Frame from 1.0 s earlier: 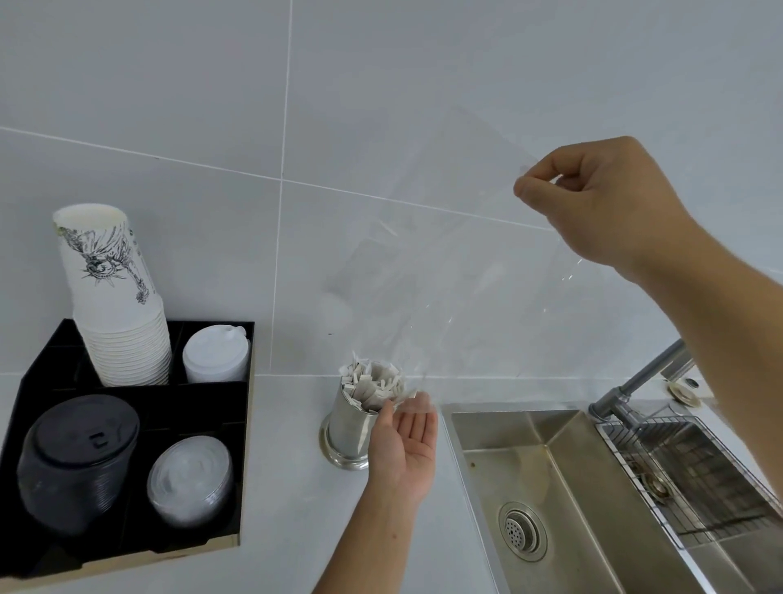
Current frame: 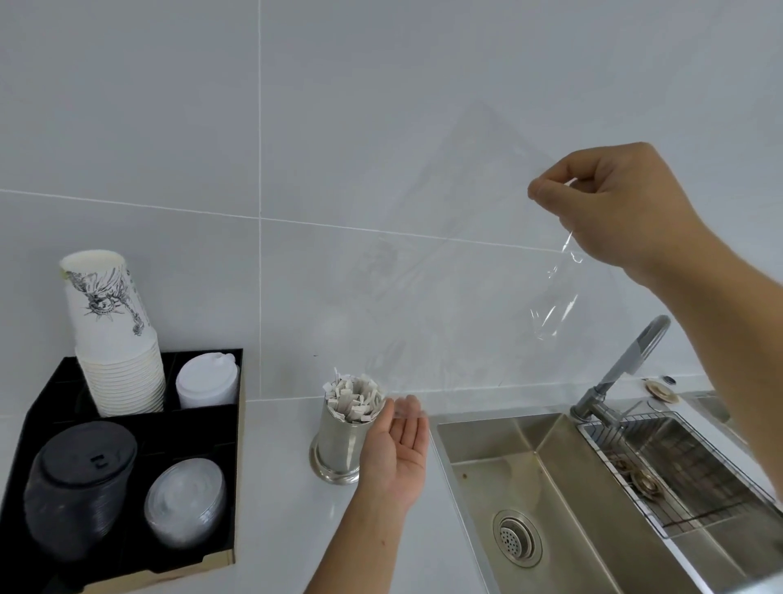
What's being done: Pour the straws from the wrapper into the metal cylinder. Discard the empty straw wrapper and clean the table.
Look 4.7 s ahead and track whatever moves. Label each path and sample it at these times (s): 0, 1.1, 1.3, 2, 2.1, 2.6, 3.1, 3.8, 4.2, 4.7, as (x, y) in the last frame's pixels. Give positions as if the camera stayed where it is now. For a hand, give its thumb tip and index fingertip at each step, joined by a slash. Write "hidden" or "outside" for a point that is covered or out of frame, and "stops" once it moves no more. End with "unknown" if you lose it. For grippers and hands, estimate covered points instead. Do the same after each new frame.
clear plastic wrapper: (462, 263) (633, 408) (606, 458) outside outside outside outside outside outside outside
left hand: (399, 399)/(408, 400) (417, 473)/(433, 454) (388, 509)/(414, 489) outside outside outside outside outside outside outside
right hand: (535, 179)/(531, 196) outside/(765, 353) (737, 389)/(712, 406) (618, 550)/(614, 570) (597, 565)/outside outside outside outside outside outside

